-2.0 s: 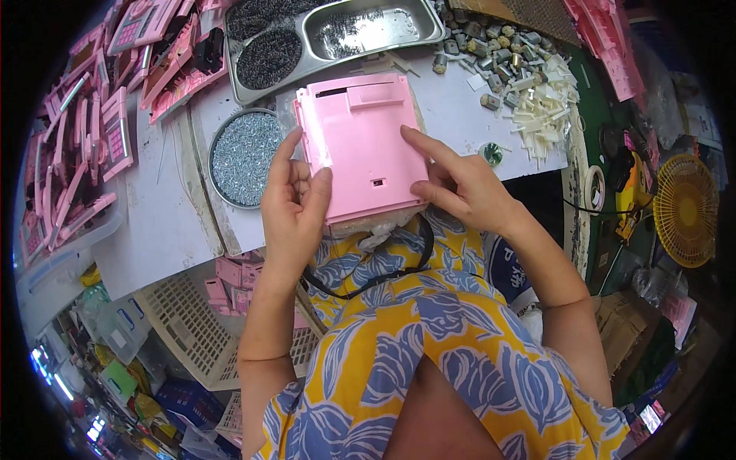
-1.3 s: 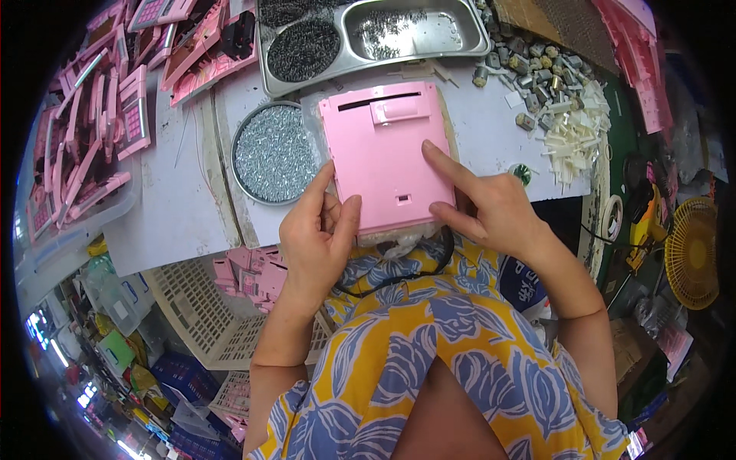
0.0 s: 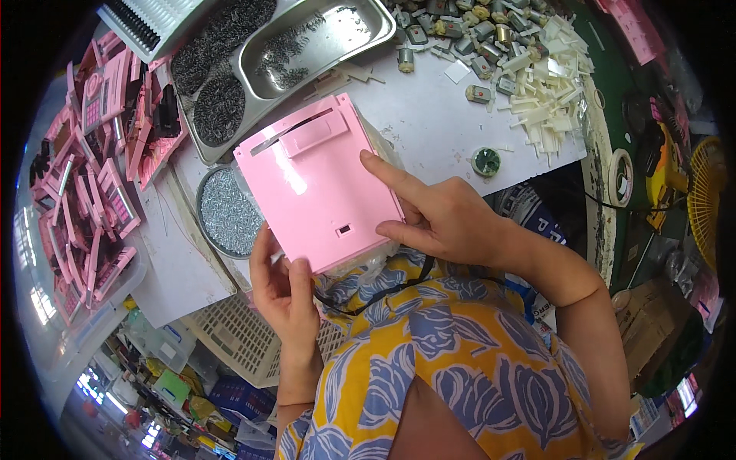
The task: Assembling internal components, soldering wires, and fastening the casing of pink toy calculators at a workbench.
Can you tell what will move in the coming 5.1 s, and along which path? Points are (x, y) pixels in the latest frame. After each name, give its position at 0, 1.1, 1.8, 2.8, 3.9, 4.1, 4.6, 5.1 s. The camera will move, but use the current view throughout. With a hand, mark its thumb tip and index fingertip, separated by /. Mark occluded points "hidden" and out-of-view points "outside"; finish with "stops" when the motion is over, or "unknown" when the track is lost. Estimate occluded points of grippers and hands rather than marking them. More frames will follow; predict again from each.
gray electric screwdriver: hidden hidden (237, 425) (517, 333) (452, 112) (397, 95) (238, 371) (233, 341)
left hand: (301, 257)/(268, 227) (236, 211)/(231, 216) (348, 230)/(337, 230) (368, 227)/(350, 236) (230, 202)/(230, 210) (221, 201)/(219, 208) (354, 227)/(343, 227) (359, 229)/(342, 231)

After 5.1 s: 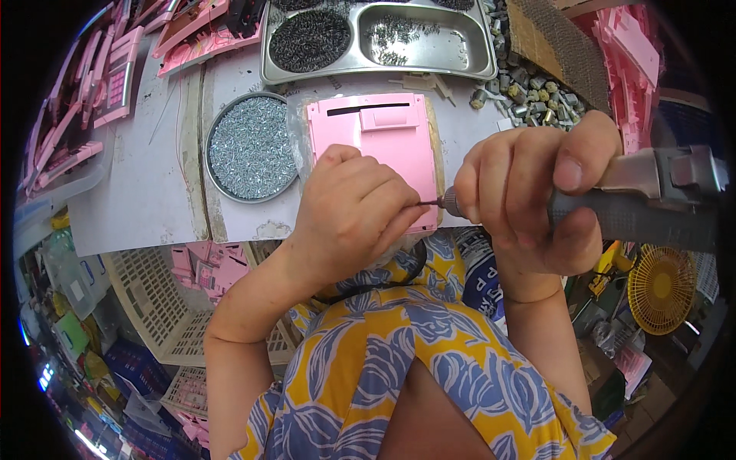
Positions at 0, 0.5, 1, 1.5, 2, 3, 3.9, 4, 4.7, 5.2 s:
closed pink calculator casing: (374, 159) (374, 159) (374, 159) (374, 159) (374, 159) (374, 159) (374, 159) (374, 159) (405, 166) (240, 297)
gray electric screwdriver: (609, 201) (594, 73) (562, 39) (559, 89) outside (458, 68) (536, 166) (536, 190) (632, 160) (580, 151)
left hand: (415, 210)/(406, 205) (399, 173)/(373, 177) (386, 174)/(383, 165) (335, 157)/(322, 140) (272, 141)/(263, 141) (266, 145)/(259, 142) (331, 222)/(322, 208) (327, 232)/(329, 213) (430, 113)/(421, 94) (250, 315)/(259, 307)
right hand: (601, 231)/(574, 158) (519, 49)/(517, 28) (465, 30)/outside (413, 60)/(381, 22) (286, 63)/(281, 46) (263, 157)/(277, 129) (268, 285)/(292, 194) (290, 297)/(314, 216) (588, 278)/(604, 191) (672, 225)/(658, 141)

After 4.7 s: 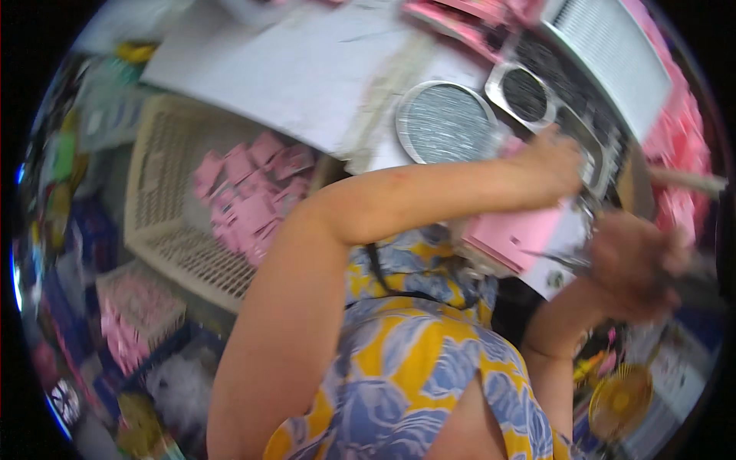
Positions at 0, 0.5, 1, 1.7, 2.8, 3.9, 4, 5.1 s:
closed pink calculator casing: (517, 219) (254, 238) hidden hidden hidden hidden hidden hidden
gray electric screwdriver: (655, 276) (645, 270) (678, 209) hidden hidden hidden hidden hidden
open pink calculator casing with circuit board: outside outside outside (541, 165) (519, 207) stops
left hand: (559, 196)/(561, 181) (253, 261)/(265, 259) (428, 5)/outside (510, 222)/(536, 218) (489, 285)/(513, 273) (436, 237)/(434, 235) (434, 243)/(433, 241) (448, 257)/(457, 246)
right hand: (647, 296)/(655, 268) (675, 287)/(678, 258) (641, 228)/(660, 181) (588, 169)/(540, 141) (501, 323)/(501, 318) (476, 270)/(484, 247) (467, 265)/(475, 245) outside

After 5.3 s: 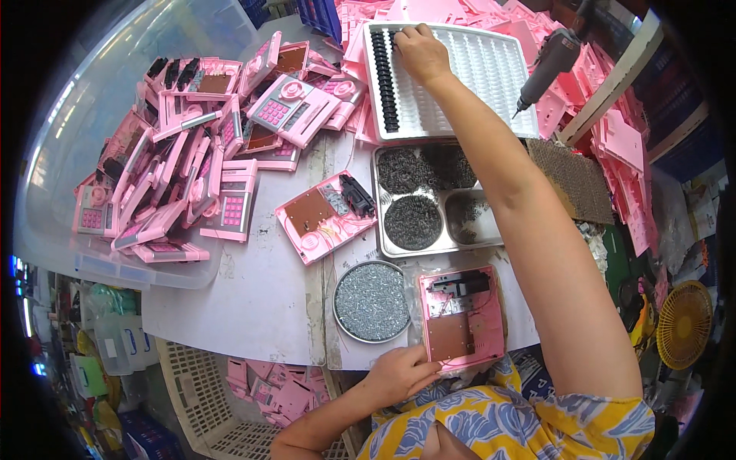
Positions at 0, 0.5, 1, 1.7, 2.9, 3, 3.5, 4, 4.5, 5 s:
small round black speaker: hidden hidden hidden (480, 342) (484, 345) (495, 342) (484, 358) (477, 342) stops
left hand: (437, 378)/(440, 367) (433, 373)/(440, 360) (430, 374)/(436, 363) (424, 373)/(433, 360) (421, 377)/(432, 362) (427, 378)/(435, 361) (468, 363)/(467, 355) (413, 370)/(408, 358) (424, 374)/(428, 362) (431, 337)/(439, 327)
right hand: (400, 46)/(397, 40) (397, 44)/(397, 44) (438, 112)/(430, 101) (479, 349)/(488, 343) (487, 346)/(485, 337) (498, 342)/(491, 339) (488, 353)/(480, 353) (483, 349)/(484, 339) (488, 345)/(488, 334) (521, 273)/(525, 268)

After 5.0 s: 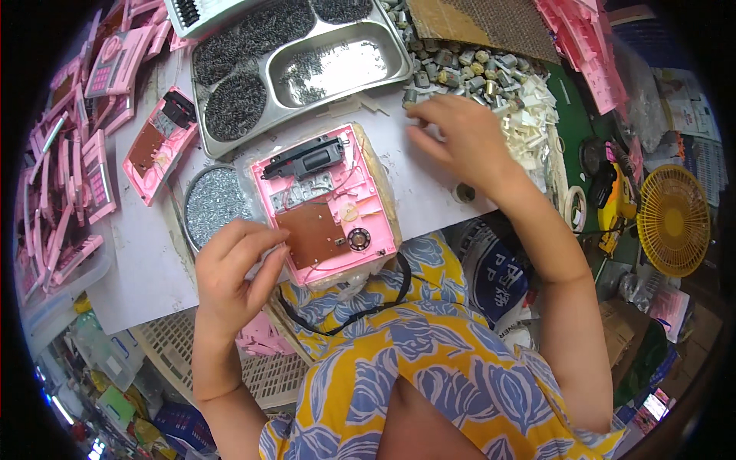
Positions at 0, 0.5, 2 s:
small white plastic latch: hidden (427, 113) (371, 244)
left hand: (281, 248)/(281, 234) (324, 67)/(313, 67) (347, 245)/(343, 231)
right hand: (414, 128)/(421, 121) (429, 130)/(424, 108) (389, 257)/(378, 238)

